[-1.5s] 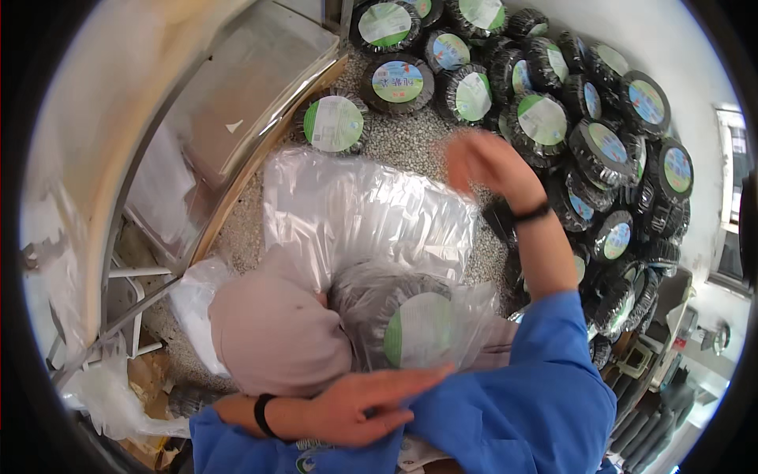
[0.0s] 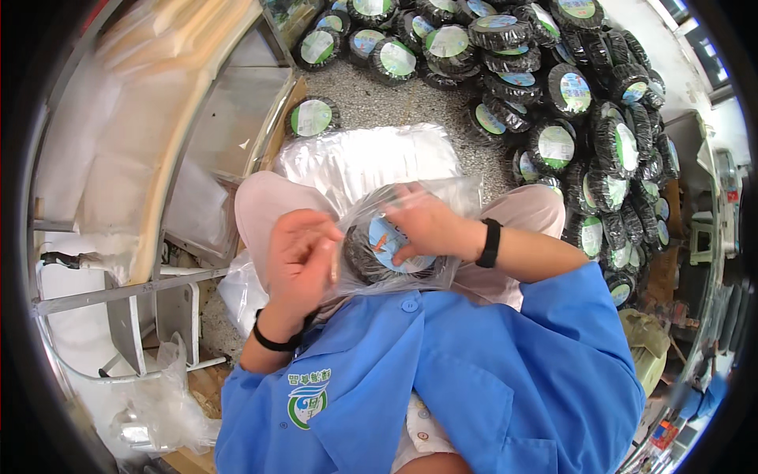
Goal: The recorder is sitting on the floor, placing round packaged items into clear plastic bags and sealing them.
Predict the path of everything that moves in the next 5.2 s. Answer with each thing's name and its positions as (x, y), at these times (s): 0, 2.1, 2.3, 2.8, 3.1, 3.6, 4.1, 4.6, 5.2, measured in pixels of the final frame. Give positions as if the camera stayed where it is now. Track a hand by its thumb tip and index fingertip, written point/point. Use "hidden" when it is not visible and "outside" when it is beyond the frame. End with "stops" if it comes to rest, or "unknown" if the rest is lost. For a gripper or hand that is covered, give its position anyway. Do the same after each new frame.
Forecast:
clear plastic bag of round seaweed packs: (397, 237) (417, 226) (425, 225) (414, 225) (422, 222) (415, 222) (412, 227) (411, 229) (406, 217)
round seaweed pack with blue label: (391, 241) (416, 230) (424, 229) (416, 231) (424, 228) (414, 227) (411, 228) (409, 231) (411, 221)
left hand: (327, 248)/(307, 197) (426, 228)/(417, 186) (409, 204)/(410, 177) (420, 242)/(419, 239) (426, 222)/(430, 204) (402, 199)/(414, 190) (372, 213)/(372, 209) (398, 206)/(393, 204) (412, 220)/(415, 213)
right hand: (403, 253)/(381, 202) (415, 216)/(414, 206) (423, 207)/(418, 220) (431, 195)/(415, 212) (444, 203)/(432, 212) (428, 215)/(428, 206) (442, 237)/(437, 236) (408, 238)/(402, 235) (425, 206)/(410, 210)

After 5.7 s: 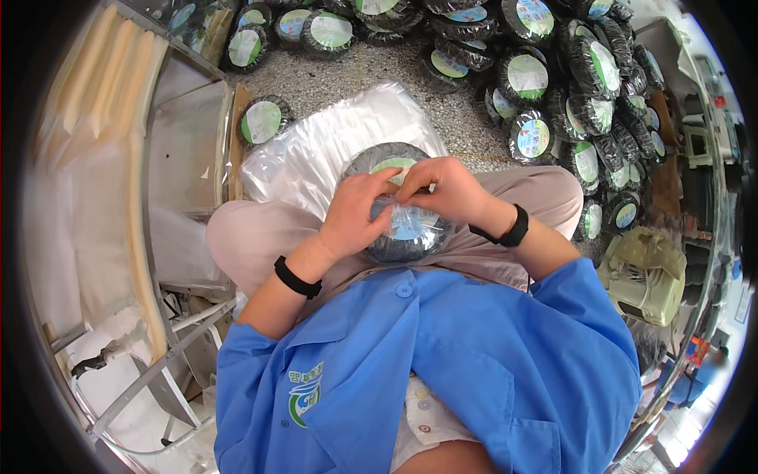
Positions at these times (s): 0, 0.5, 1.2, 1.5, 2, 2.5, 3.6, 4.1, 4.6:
clear plastic bag of round seaweed packs: (397, 204) (386, 206) (363, 198) (485, 135) (562, 254) stops
round seaweed pack with blue label: (399, 206) (399, 207) (388, 201) (538, 237) hidden hidden hidden hidden hidden
clear plastic bag: hidden hidden hidden hidden hidden (363, 149) (373, 173) (343, 163) (309, 141)
left hand: (388, 206)/(398, 169) (386, 189)/(396, 177) (343, 148)/(342, 142) (488, 193)/(487, 130) (419, 140)/(412, 141) (360, 173)/(356, 174) (383, 143)/(378, 137) (267, 170)/(268, 163) (291, 158)/(276, 136)
right hand: (408, 210)/(403, 203) (410, 189)/(411, 181) (434, 166)/(415, 164) (582, 256)/(615, 204) (578, 306)/(579, 288) (415, 105)/(426, 123) (382, 128)/(388, 131) (425, 169)/(428, 165) (370, 131)/(366, 133)

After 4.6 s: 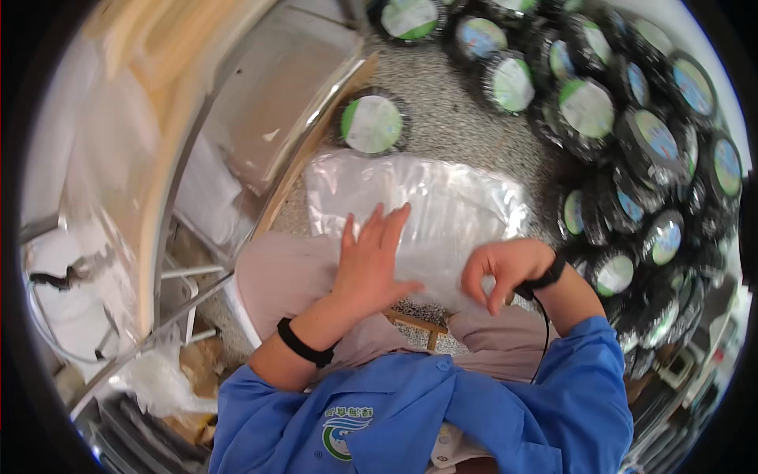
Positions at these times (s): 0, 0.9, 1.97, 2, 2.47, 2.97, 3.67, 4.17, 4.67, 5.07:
clear plastic bag: (432, 263) (430, 238) (558, 350) (563, 355) (550, 424) (547, 349) (546, 366) (530, 379) (543, 383) (530, 382)
round seaweed pack with green label: (372, 123) (374, 126) (562, 347) (566, 348) (559, 431) (560, 352) hidden hidden hidden hidden
round seaweed pack with blue label: (576, 322) (576, 322) (576, 322) (576, 322) (576, 322) (576, 322) (486, 314) (481, 301) (515, 345) hidden
round seaweed pack with blue and green labels: hidden hidden hidden hidden hidden hidden (591, 363) (591, 363) (559, 321) (564, 372)
left hand: (398, 256)/(399, 220) (378, 228)/(374, 213) (537, 389)/(542, 382) (547, 390)/(550, 383) (524, 459)/(520, 454) (545, 321)/(543, 324) (543, 352)/(564, 345) (535, 369)/(550, 370) (552, 350)/(560, 344) (562, 341)/(577, 327)
right hand: (494, 315)/(488, 304) (389, 128)/(410, 132) (545, 353)/(554, 342) (541, 353)/(558, 346) (515, 306)/(517, 296) (627, 334)/(610, 316) (495, 338)/(503, 323) (516, 331)/(519, 323) (560, 314)/(581, 302) (554, 384)/(580, 370)

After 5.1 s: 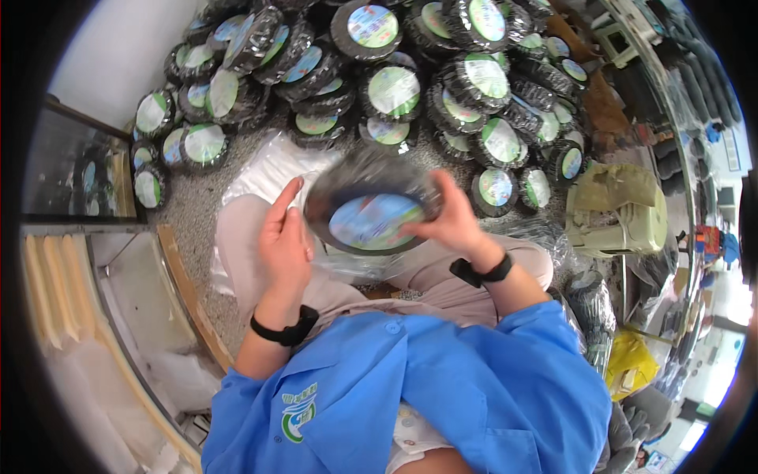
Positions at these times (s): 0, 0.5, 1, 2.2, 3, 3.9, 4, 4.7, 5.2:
clear plastic bag: (355, 255) (364, 235) (367, 242) (385, 243) (362, 291) (348, 274) (347, 274) (371, 271) (376, 261)
round seaweed pack with blue and green labels: (372, 207) (364, 229) (360, 228) hidden hidden hidden hidden hidden hidden
round seaweed pack with green label: (480, 81) (480, 81) (437, 147) (379, 225) hidden hidden hidden hidden hidden
round seaweed pack with blue and green labels: hidden hidden hidden (449, 192) (358, 281) (342, 270) (342, 271) (371, 270) (371, 272)
left hand: (302, 209)/(306, 183) (298, 240)/(296, 205) (321, 238)/(300, 192) (322, 277)/(317, 232) (290, 284)/(279, 245) (300, 249)/(306, 242) (289, 242)/(302, 246) (327, 239)/(345, 252) (328, 216)/(343, 209)
right hand: (410, 219)/(418, 177) (464, 101)/(450, 110) (479, 176)/(474, 141) (466, 208)/(475, 182) (377, 331)/(355, 320) (346, 303)/(355, 281) (350, 299)/(357, 284) (397, 284)/(407, 257) (435, 252)/(403, 253)

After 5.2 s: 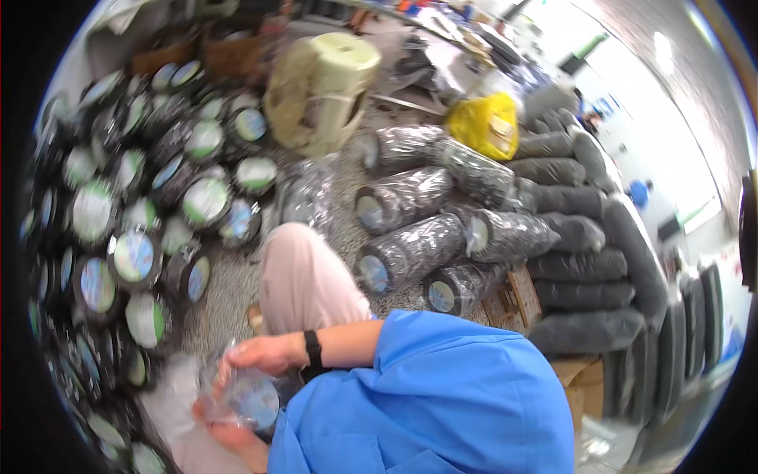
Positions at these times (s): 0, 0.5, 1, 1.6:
clear plastic bag: (240, 391) (253, 383) (260, 375) (254, 372)
round seaweed pack with blue and green labels: (249, 399) (255, 383) (262, 379) (257, 374)
left hand: (202, 407)/(199, 391) (204, 373)/(214, 371) (232, 378)/(195, 369) (255, 384)/(255, 381)
right hand: (228, 353)/(225, 380) (258, 389)/(256, 383) (240, 359)/(250, 374) (240, 346)/(244, 363)

